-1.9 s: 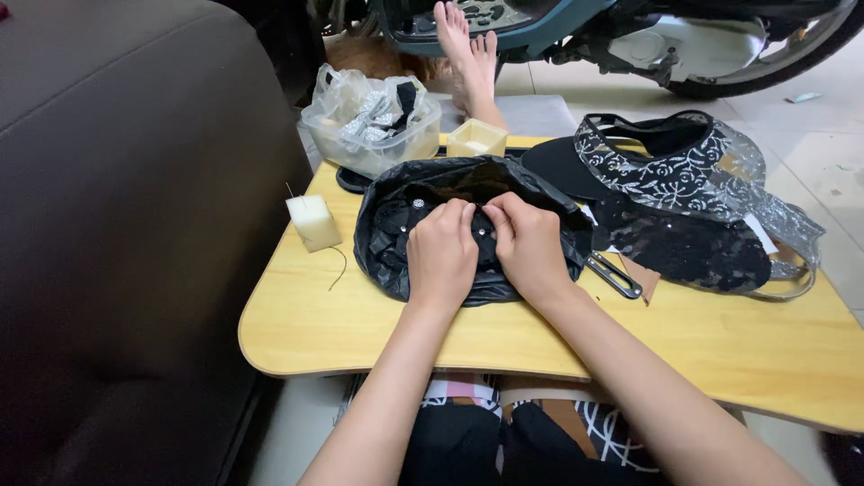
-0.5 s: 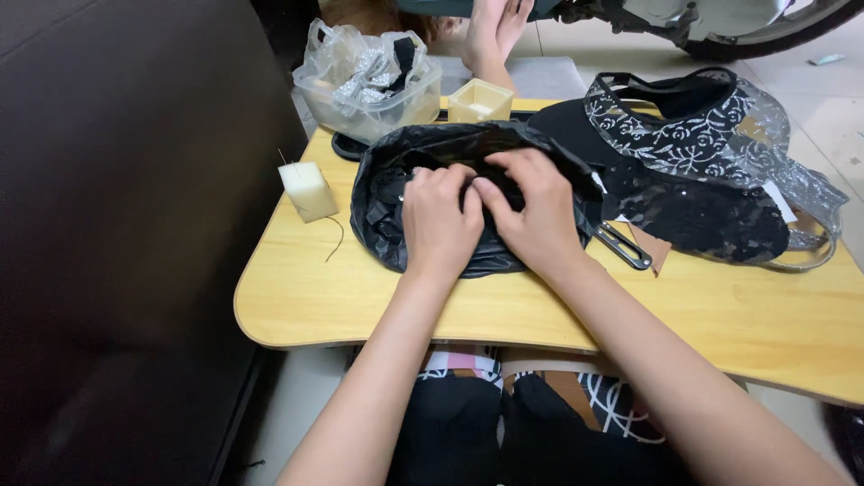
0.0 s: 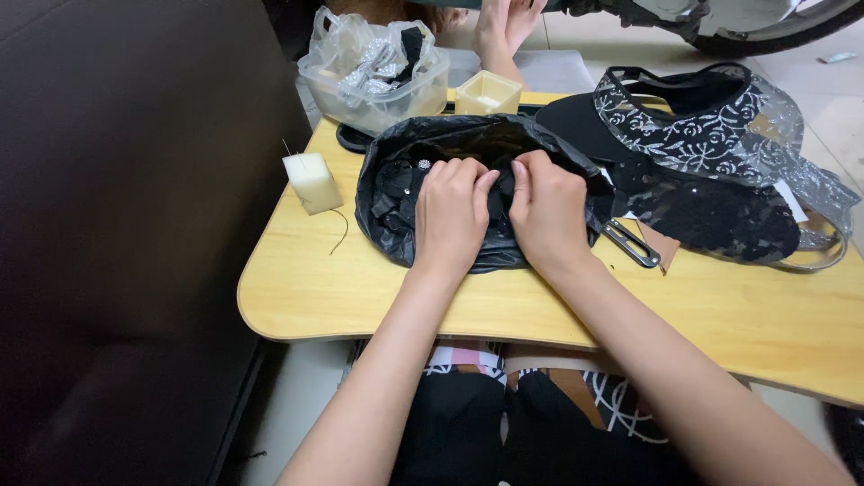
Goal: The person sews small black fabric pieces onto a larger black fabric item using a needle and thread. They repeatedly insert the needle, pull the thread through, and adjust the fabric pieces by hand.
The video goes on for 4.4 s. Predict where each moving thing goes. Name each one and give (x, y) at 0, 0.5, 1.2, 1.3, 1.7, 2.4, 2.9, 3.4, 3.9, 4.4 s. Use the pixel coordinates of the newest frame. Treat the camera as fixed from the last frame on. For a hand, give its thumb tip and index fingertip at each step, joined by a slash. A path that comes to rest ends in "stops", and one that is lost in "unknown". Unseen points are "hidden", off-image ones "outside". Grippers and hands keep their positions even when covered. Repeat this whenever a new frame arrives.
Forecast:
black thread snips: (630, 243) (630, 243) (630, 243) (630, 243) (630, 243) (630, 243) (630, 243) (630, 243) (630, 243) (584, 225)
small black fabric bow with rhinestone: (502, 182) (492, 176) (503, 171) (503, 173) (493, 174) (492, 167) (495, 166) (485, 178) (461, 163) (464, 164)
left hand: (493, 170)/(485, 182) (486, 165)/(480, 175) (516, 182)/(492, 164) (510, 189)/(491, 167) (480, 175)/(483, 166) (478, 169)/(486, 165) (473, 169)/(478, 174) (498, 173)/(499, 163) (454, 155)/(460, 164) (463, 158)/(469, 169)
right hand: (519, 163)/(516, 167) (504, 155)/(510, 155) (534, 145)/(528, 156) (530, 147)/(525, 159) (507, 160)/(505, 167) (497, 167)/(498, 163) (505, 171)/(505, 155) (499, 179)/(494, 162) (510, 163)/(522, 140) (604, 159)/(600, 164)

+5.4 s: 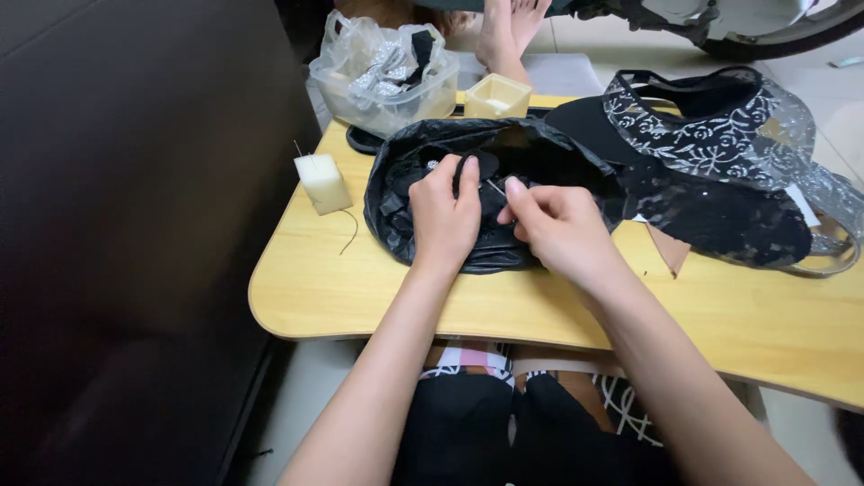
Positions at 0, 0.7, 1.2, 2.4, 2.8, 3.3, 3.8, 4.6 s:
black thread snips: (502, 193) (501, 194) (496, 196) (491, 186) hidden hidden hidden (503, 218)
left hand: (468, 159)/(476, 179) (472, 158)/(477, 179) (466, 157)/(474, 181) (473, 168)/(482, 172) (462, 168)/(473, 167) (460, 162)/(475, 157) (456, 160)/(470, 155) (450, 160)/(451, 154)
right hand: (507, 185)/(503, 221) (502, 168)/(491, 216) (498, 173)/(491, 219) (498, 167)/(494, 210) (526, 163)/(528, 192) (478, 161)/(487, 173) (483, 180)/(486, 179) (482, 178)/(478, 174)

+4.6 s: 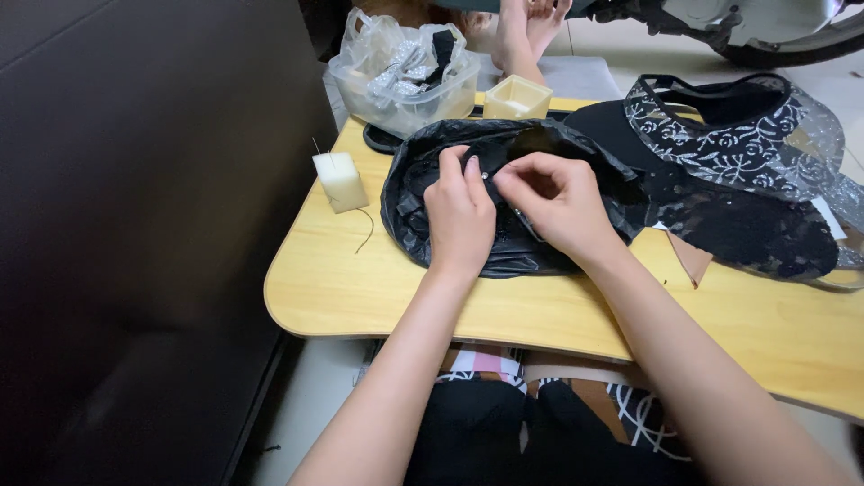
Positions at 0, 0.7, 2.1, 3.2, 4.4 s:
small black fabric bow with rhinestone: (482, 163) (470, 156) (500, 169) (512, 149) (348, 165)
left hand: (469, 160)/(470, 154) (456, 159)/(456, 149) (481, 169)/(472, 144) (516, 164)/(507, 163) (349, 172)/(351, 193)
right hand: (500, 178)/(497, 174) (534, 175)/(524, 174) (528, 162)/(523, 165) (527, 153)/(519, 159) (518, 159)/(511, 178)

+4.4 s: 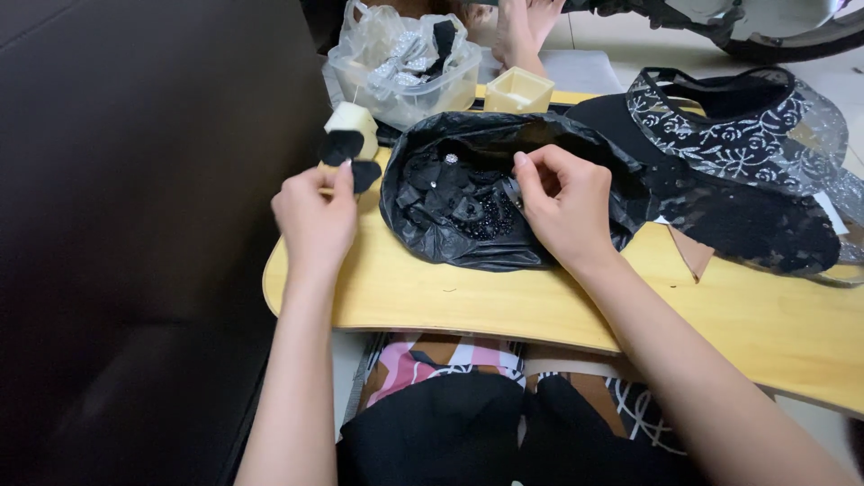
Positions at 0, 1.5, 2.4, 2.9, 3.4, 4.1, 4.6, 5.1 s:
small black fabric bow with rhinestone: (350, 159) (352, 207) stops
black fabric petal piece with rhinestone: hidden (510, 176) (512, 158) (511, 157) (527, 145) (519, 165) (513, 156) (512, 157)
left hand: (351, 166)/(352, 189) (506, 169)/(503, 169) (488, 164)/(494, 163) (503, 168)/(486, 133) (519, 153)/(528, 136) (498, 167)/(495, 169) (503, 160)/(502, 160) (499, 159)/(500, 158)
right hand: (523, 154)/(516, 173) (525, 183)/(522, 171) (535, 158)/(536, 154) (534, 154)/(532, 153) (541, 151)/(531, 161) (545, 164)/(543, 171) (523, 163)/(524, 175) (529, 166)/(523, 173)

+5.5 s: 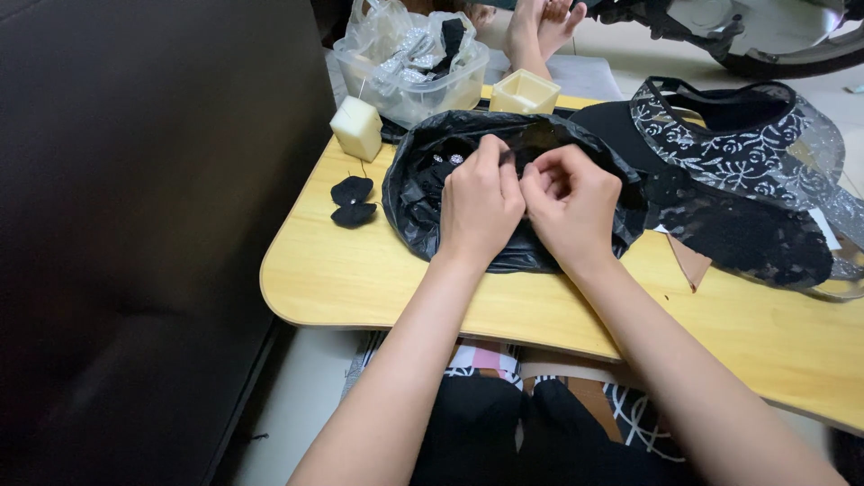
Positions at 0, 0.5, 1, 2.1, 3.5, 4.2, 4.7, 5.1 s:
black thread snips: hidden hidden hidden (517, 192) (513, 171) (517, 190) (520, 206) (520, 206)
black fabric petal piece with rhinestone: (517, 159) (517, 160) (520, 157) (488, 151) (494, 163) (500, 159) (506, 157) (513, 151)
left hand: (506, 160)/(507, 159) (508, 161)/(508, 163) (508, 160)/(506, 164) (484, 156)/(484, 141) (493, 171)/(492, 159) (493, 159)/(496, 148) (495, 157)/(501, 149) (507, 150)/(505, 144)
right hand: (533, 168)/(532, 166) (533, 176)/(529, 175) (530, 172)/(525, 173) (518, 202)/(530, 197) (512, 171)/(517, 191) (520, 153)/(531, 171) (546, 158)/(541, 161) (531, 153)/(525, 175)

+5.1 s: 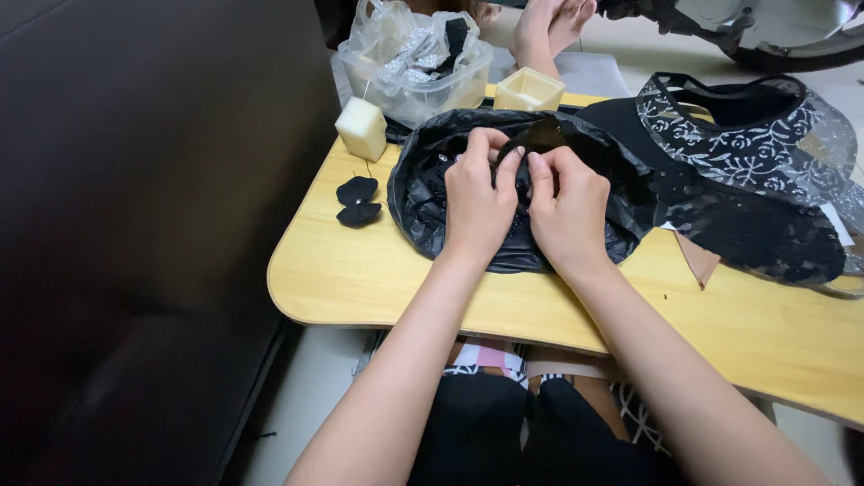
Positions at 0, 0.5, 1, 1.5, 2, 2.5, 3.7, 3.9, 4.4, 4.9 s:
black fabric petal piece with rhinestone: (517, 149) (530, 170) (529, 158) (528, 159) (539, 173) (544, 172) (537, 172) (542, 174) (548, 160) (549, 155)
left hand: (511, 147)/(509, 142) (519, 160)/(534, 164) (524, 166)/(520, 147) (520, 149)/(518, 155) (513, 151)/(512, 160) (519, 156)/(514, 167) (512, 151)/(514, 155) (517, 153)/(517, 157) (534, 167)/(534, 159) (518, 156)/(522, 148)
right hand: (535, 151)/(530, 172) (535, 147)/(539, 157) (545, 148)/(539, 161) (569, 143)/(559, 148) (542, 152)/(540, 161) (559, 149)/(557, 161) (547, 150)/(543, 161) (553, 152)/(552, 161) (568, 141)/(556, 156) (567, 138)/(556, 155)

